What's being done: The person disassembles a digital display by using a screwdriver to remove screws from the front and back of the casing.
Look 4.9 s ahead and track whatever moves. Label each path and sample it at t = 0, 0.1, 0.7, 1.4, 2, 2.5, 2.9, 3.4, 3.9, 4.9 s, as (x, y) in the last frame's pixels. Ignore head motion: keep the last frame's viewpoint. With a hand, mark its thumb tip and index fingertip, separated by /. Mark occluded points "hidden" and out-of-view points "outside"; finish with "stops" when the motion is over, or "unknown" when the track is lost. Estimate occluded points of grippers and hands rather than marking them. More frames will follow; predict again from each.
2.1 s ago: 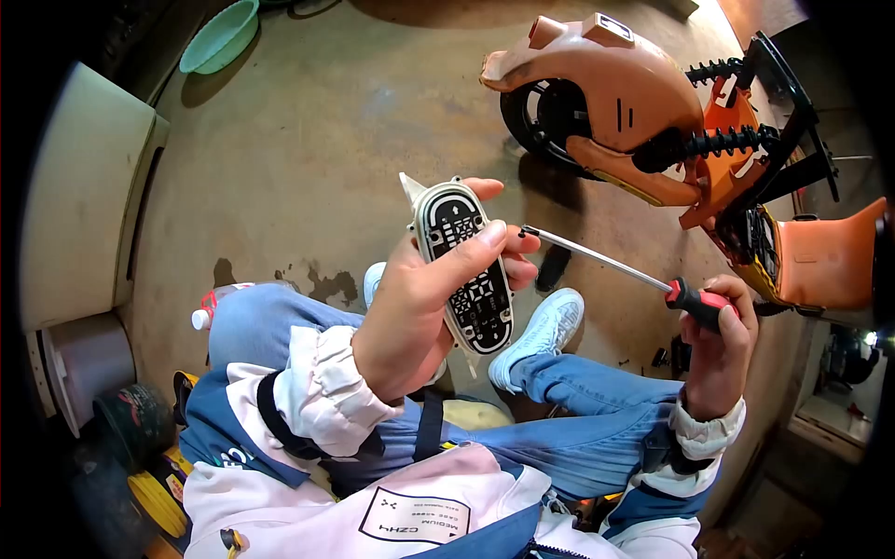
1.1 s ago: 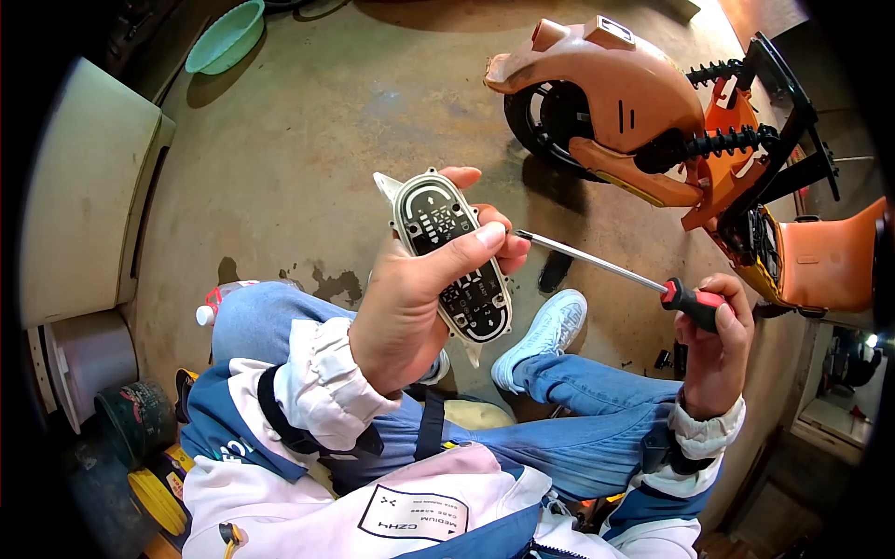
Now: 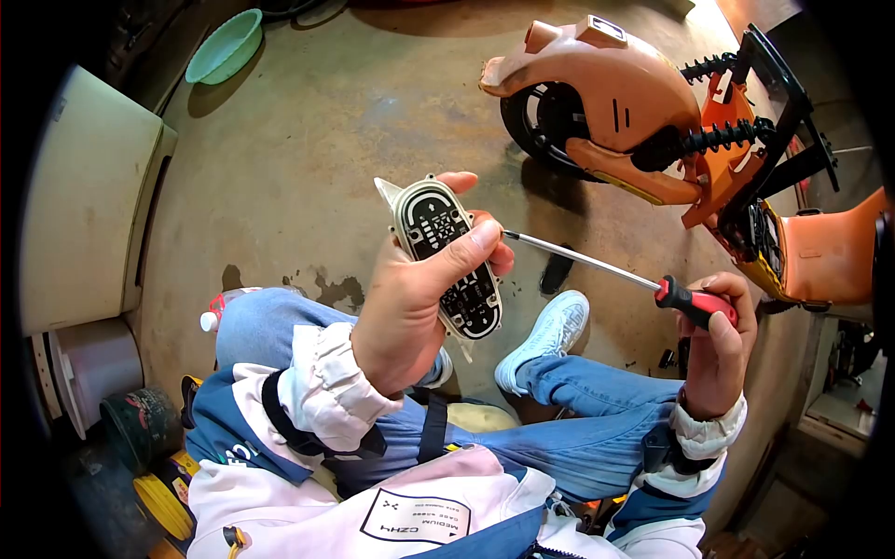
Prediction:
oval digital display in white casing: (449, 260) (447, 259) (444, 255) (444, 249) (450, 245) (451, 246) (444, 240) (443, 236) stops
screwdriver with red and black handle: (635, 278) (634, 278) (633, 281) (629, 311) (614, 324) (605, 325) (594, 325) (587, 324) (584, 321) (579, 314)
left hand: (489, 222)/(468, 180) (488, 223)/(467, 180) (490, 226)/(466, 177) (470, 231)/(454, 165) (486, 255)/(459, 159) (489, 255)/(461, 162) (484, 237)/(451, 163) (478, 231)/(445, 162) (474, 229)/(443, 164) (467, 228)/(437, 168)
right hand: (721, 313)/(704, 280) (720, 318)/(707, 278) (713, 325)/(708, 281) (728, 331)/(711, 295) (701, 343)/(692, 306) (692, 343)/(684, 307) (686, 342)/(677, 307) (673, 349)/(679, 290) (671, 338)/(667, 287) (666, 327)/(672, 261)

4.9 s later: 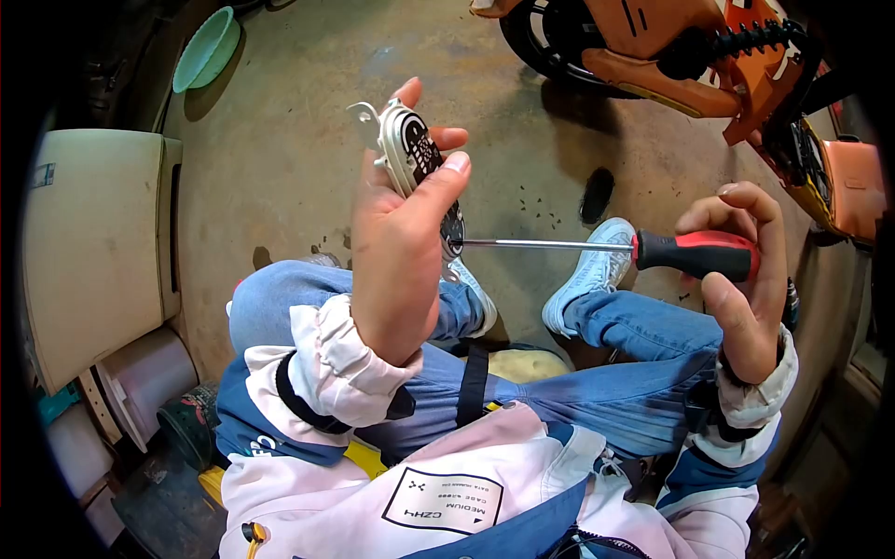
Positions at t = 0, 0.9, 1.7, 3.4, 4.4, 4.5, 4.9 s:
left hand: (455, 155)/(412, 95) (460, 159)/(419, 98) (458, 161)/(418, 101) (469, 172)/(429, 107) stops
right hand: (730, 264)/(727, 173) (739, 278)/(730, 179) (725, 287)/(725, 172) (711, 274)/(712, 202) (710, 288)/(715, 196) (715, 290)/(718, 192) (708, 284)/(708, 195)

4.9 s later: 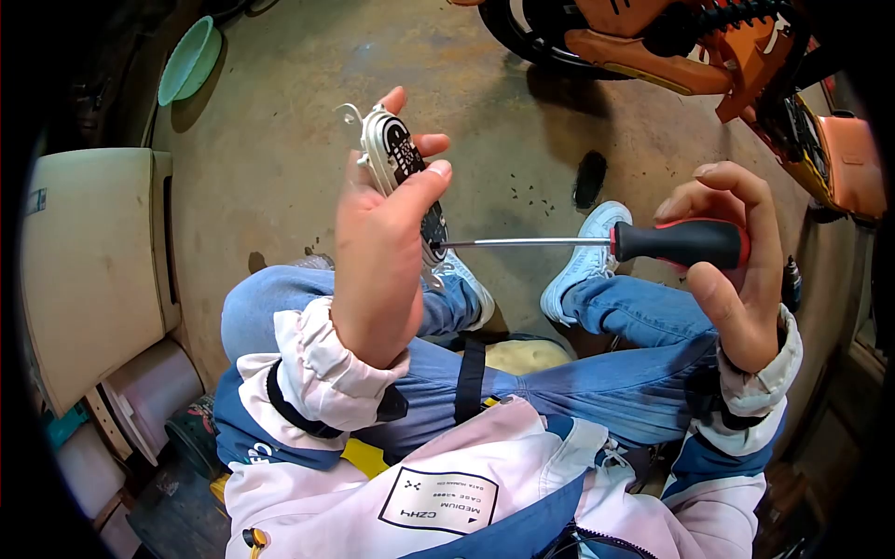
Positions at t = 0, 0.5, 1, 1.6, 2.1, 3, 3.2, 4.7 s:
screwdriver with red and black handle: (598, 242) (600, 241) (599, 243) (596, 249) (596, 247) (635, 395) (634, 399) (563, 207)
right hand: (705, 270)/(702, 173) (704, 272)/(710, 167) (699, 272)/(710, 174) (690, 273)/(690, 218) (686, 271)/(690, 206) (603, 503)/outside (614, 489)/(661, 554) (570, 210)/(568, 190)

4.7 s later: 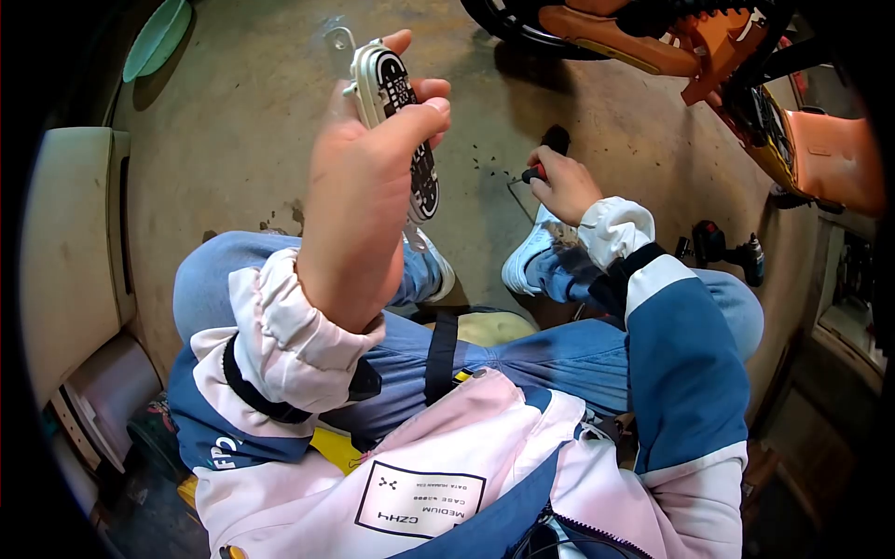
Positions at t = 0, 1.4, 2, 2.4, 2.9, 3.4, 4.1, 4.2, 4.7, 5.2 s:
oval digital display in white casing: (399, 129) (447, 132) (444, 129) (430, 128) (402, 116) (399, 117) (398, 116) (400, 117) (385, 107) (368, 99)
screwdriver with red and black handle: (530, 175) (683, 137) (676, 133) (671, 130) (656, 119) (672, 160) (658, 162) (657, 162) (652, 159) (643, 159)
left hand: (437, 100)/(407, 46) (481, 64)/(471, 42) (494, 75)/(466, 45) (483, 76)/(453, 42) (458, 63)/(419, 32) (423, 74)/(407, 30) (437, 99)/(406, 28) (438, 103)/(408, 28) (433, 116)/(396, 19) (418, 107)/(359, 1)
right hand: (538, 178)/(536, 158) (798, 149)/(774, 118) (794, 148)/(771, 119) (792, 144)/(767, 116) (787, 152)/(764, 107) (805, 173)/(784, 127) (783, 187)/(771, 134) (782, 188)/(771, 135) (798, 190)/(759, 128) (768, 220)/(744, 141)

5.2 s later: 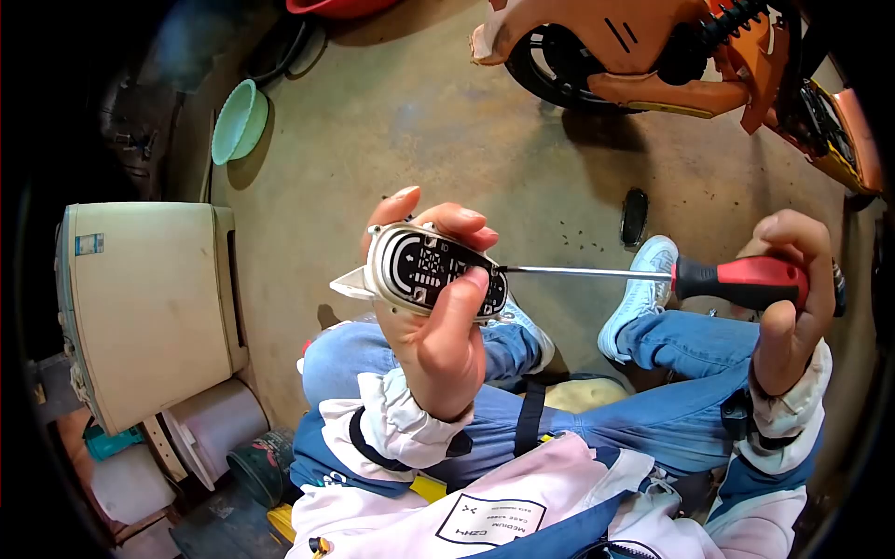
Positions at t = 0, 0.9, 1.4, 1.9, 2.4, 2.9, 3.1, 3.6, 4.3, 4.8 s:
screwdriver with red and black handle: (657, 277) (643, 271) (636, 265) stops
left hand: (471, 272)/(408, 187) (482, 270)/(428, 184) (482, 267)/(436, 187) (481, 261)/(436, 187) unknown
right hand: (766, 324)/(767, 218) (749, 283)/(731, 221) (731, 268)/(723, 195) (727, 265)/(719, 185) (720, 275)/(720, 186) (728, 265)/(723, 190) (724, 259)/(721, 201) (735, 259)/(720, 194) (737, 279)/(726, 190) (731, 262)/(725, 199)

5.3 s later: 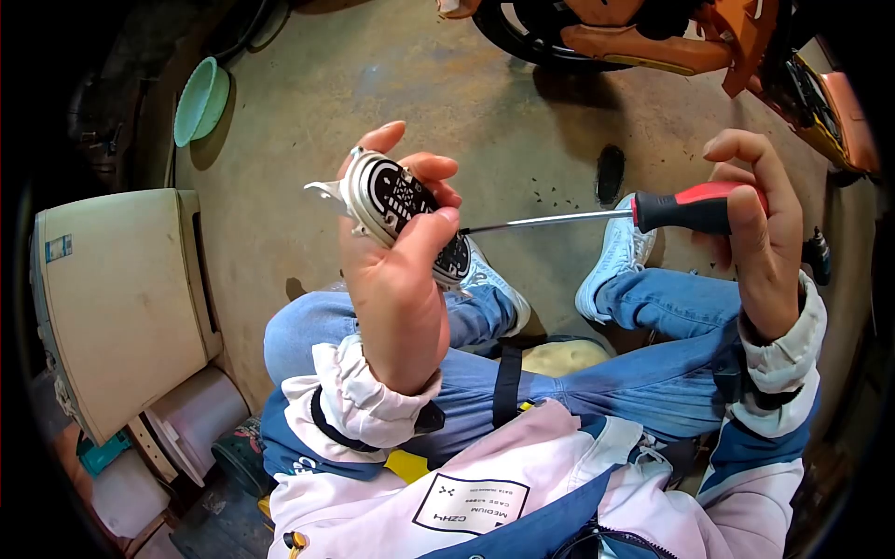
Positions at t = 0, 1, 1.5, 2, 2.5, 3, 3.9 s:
right hand: (726, 196)/(705, 143) (717, 194)/(701, 155) (716, 196)/(700, 142) (736, 222)/(712, 123) (727, 211)/(714, 144) (721, 213)/(715, 146) (737, 210)/(720, 174)

